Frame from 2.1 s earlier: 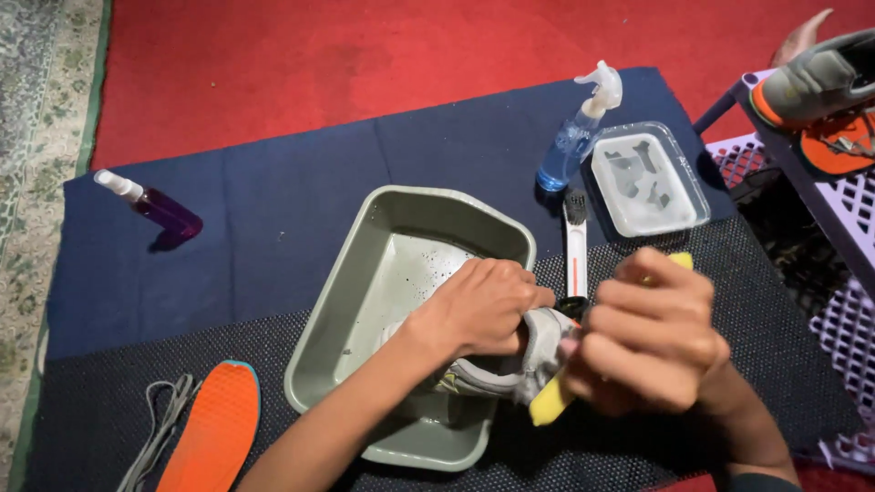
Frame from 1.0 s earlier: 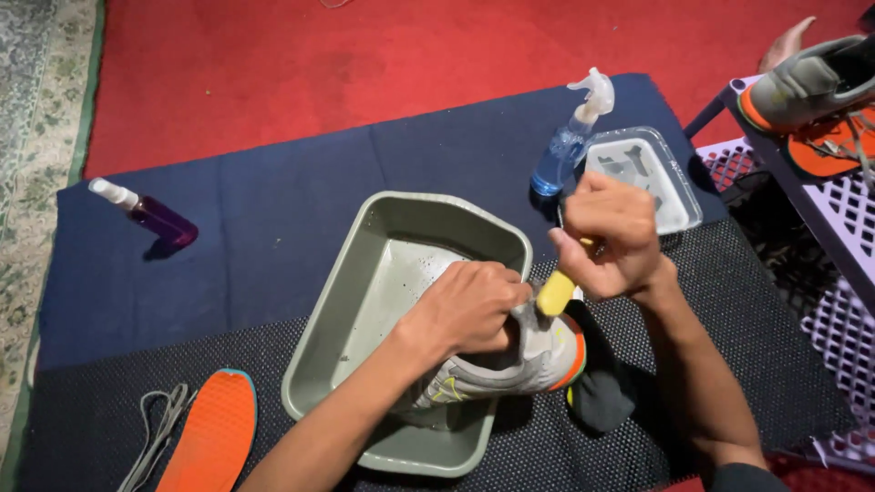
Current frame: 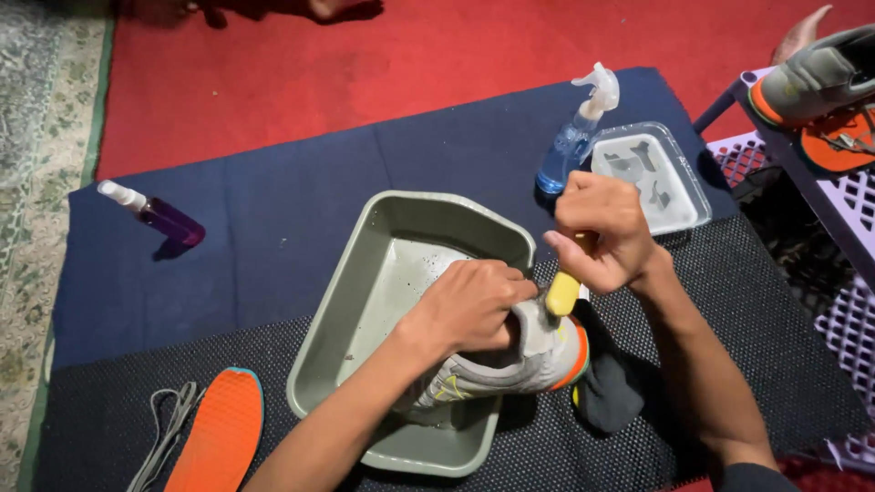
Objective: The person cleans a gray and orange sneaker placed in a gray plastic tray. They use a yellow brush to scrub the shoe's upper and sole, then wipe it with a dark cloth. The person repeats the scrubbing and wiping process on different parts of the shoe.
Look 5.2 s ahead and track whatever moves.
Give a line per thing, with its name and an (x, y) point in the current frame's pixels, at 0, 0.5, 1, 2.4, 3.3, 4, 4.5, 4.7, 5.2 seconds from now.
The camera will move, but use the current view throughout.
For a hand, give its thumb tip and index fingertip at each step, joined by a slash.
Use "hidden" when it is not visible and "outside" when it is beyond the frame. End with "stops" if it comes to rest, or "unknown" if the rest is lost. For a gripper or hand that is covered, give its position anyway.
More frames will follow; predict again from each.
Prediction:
gray and orange sneaker: (487, 372) (487, 371) (478, 356) (468, 332) stops
yellow brush: (580, 253) (582, 265) (624, 257) (604, 281) (590, 270) (596, 268) (575, 289) (577, 288) (594, 269)
left hand: (494, 307)/(512, 304) (493, 307)/(511, 304) (489, 300)/(516, 299) (481, 269)/(478, 274) (486, 266)/(474, 273) (492, 274)/(489, 268) stops
right hand: (550, 236)/(587, 258) (549, 247)/(589, 266) (596, 230)/(634, 257) (555, 269)/(597, 288) (560, 241)/(589, 270) (567, 236)/(600, 263) (529, 285)/(560, 294) (541, 276)/(565, 292) (570, 234)/(598, 261)

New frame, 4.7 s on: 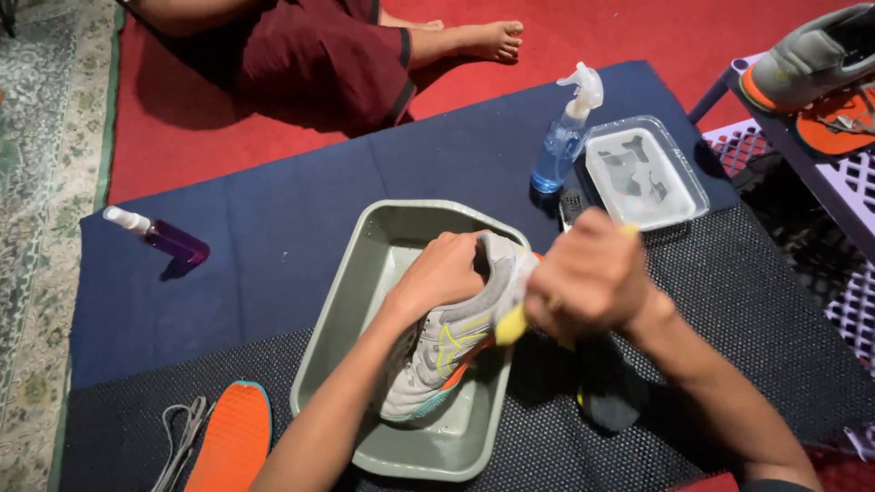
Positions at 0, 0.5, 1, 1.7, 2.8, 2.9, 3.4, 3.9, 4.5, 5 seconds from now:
gray and orange sneaker: (457, 331) (461, 335) (458, 332) (462, 331) (461, 326) (458, 330) (459, 333) (459, 329) (478, 331) (479, 330)
yellow brush: (565, 284) (580, 264) (563, 291) (585, 246) (572, 282) (584, 257) (581, 258) (562, 255) (706, 173) (689, 171)
left hand: (484, 276)/(477, 275) (488, 278)/(482, 272) (488, 277)/(482, 269) (483, 274)/(480, 267) (480, 266)/(474, 270) (482, 267)/(471, 270) (465, 266)/(462, 265) (472, 268)/(462, 266) (475, 268)/(476, 268) (491, 259)/(484, 272)
right hand: (528, 275)/(554, 290) (554, 232)/(584, 257) (520, 286)/(552, 296) (570, 209)/(602, 239) (529, 271)/(565, 292) (562, 225)/(597, 250) (548, 232)/(575, 257) (534, 225)/(563, 250) (698, 152)/(723, 167) (674, 150)/(706, 170)

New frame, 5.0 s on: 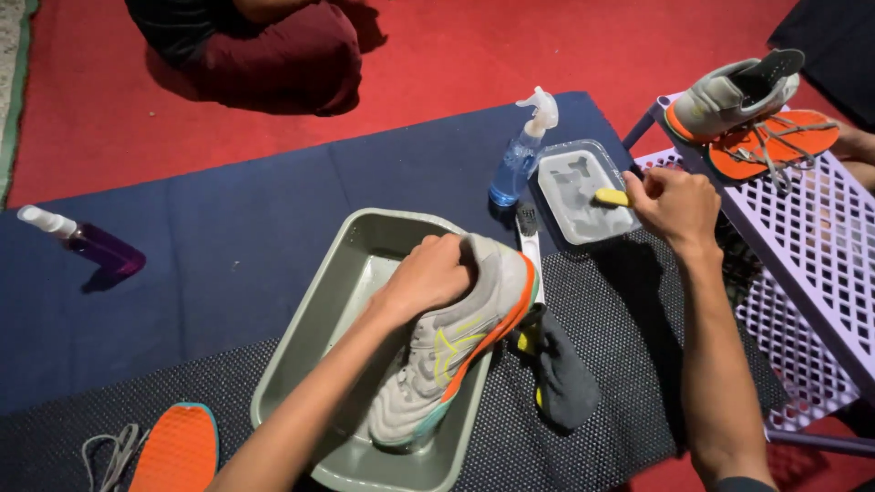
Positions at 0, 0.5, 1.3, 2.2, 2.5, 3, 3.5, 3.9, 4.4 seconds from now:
yellow brush: (637, 201) (579, 257) (559, 288) (543, 300) (541, 299) (567, 272) (570, 264) (565, 275) (565, 253)
right hand: (625, 181)/(651, 201) (548, 232)/(575, 257) (519, 268)/(549, 294) (511, 285)/(536, 305) (507, 286)/(535, 308) (544, 242)/(565, 271) (543, 238)/(567, 263) (534, 245)/(562, 276) (543, 223)/(567, 250)

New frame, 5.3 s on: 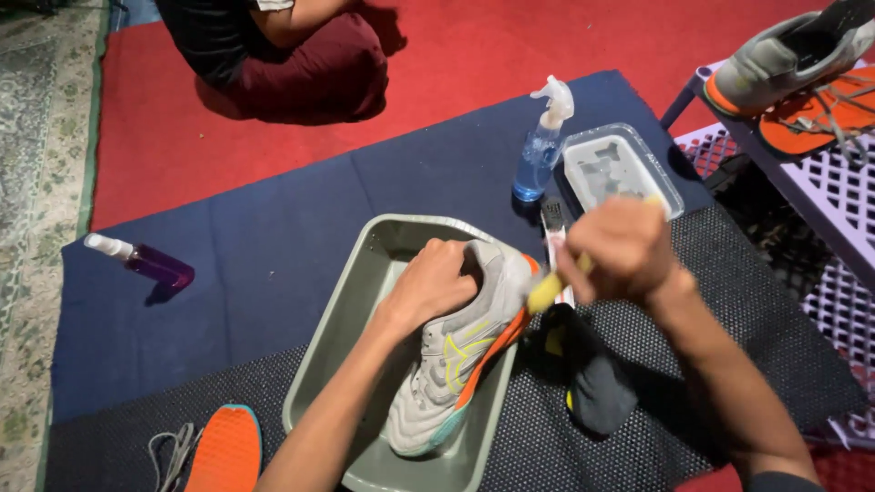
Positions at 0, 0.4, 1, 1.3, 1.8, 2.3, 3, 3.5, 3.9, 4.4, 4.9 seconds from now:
yellow brush: (591, 258) (567, 288) (556, 270) (567, 258) (545, 290) (540, 294) (543, 289) (516, 308) (525, 297) (520, 310) (550, 284)
left hand: (462, 279)/(455, 285) (467, 283)/(453, 289) (480, 288)/(463, 286) (474, 288)/(463, 284) (469, 283)/(463, 279) stops
right hand: (559, 235)/(590, 259) (524, 279)/(551, 298) (526, 246)/(556, 268) (538, 227)/(564, 256) (510, 276)/(542, 297) (510, 275)/(532, 302) (514, 264)/(533, 295) (487, 284)/(511, 312) (500, 269)/(523, 300) (490, 296)/(515, 319) (522, 261)/(543, 292)

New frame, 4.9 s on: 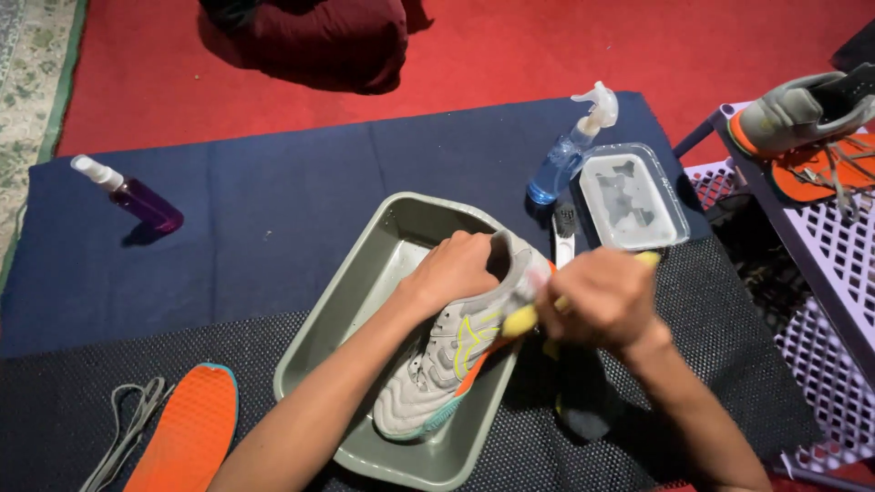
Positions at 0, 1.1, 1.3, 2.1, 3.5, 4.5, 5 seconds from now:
gray and orange sneaker: (462, 336) (460, 339) (462, 341) (459, 337) (470, 330) (481, 315) (476, 313)
yellow brush: (577, 294) (595, 283) (611, 274) (591, 288) (685, 227) (600, 274) (576, 267)
left hand: (484, 280)/(475, 275) (483, 283)/(478, 278) (483, 283)/(479, 279) (481, 276)/(474, 276) (472, 258)/(476, 263) (500, 344)/(469, 262) (481, 348)/(470, 258)
right hand: (552, 267)/(568, 301) (565, 256)/(589, 289) (580, 246)/(608, 278) (555, 275)/(574, 288) (670, 224)/(687, 225) (590, 298)/(579, 279) (570, 284)/(531, 286)

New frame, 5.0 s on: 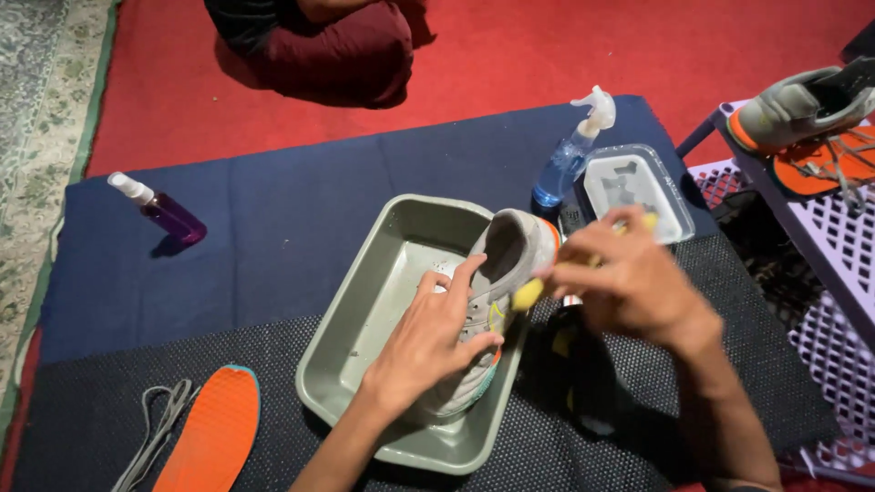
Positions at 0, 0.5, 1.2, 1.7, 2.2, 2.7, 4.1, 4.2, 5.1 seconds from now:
yellow brush: (582, 261) (561, 275) (554, 278) (557, 283) (554, 278) (556, 272) (615, 273) (616, 272) (583, 253)
left hand: (492, 342)/(480, 255) (479, 352)/(484, 260) (489, 349)/(494, 259) (488, 351)/(500, 265) (492, 356)/(495, 268) (492, 354)/(505, 272) (486, 354)/(484, 290) (482, 352)/(488, 289) (485, 359)/(480, 282)
right hand: (577, 278)/(540, 280) (545, 291)/(516, 289) (540, 294)/(524, 297) (548, 299)/(509, 286) (543, 294)/(508, 284) (564, 286)/(515, 277) (607, 291)/(592, 259) (616, 292)/(591, 266) (575, 270)/(561, 272)

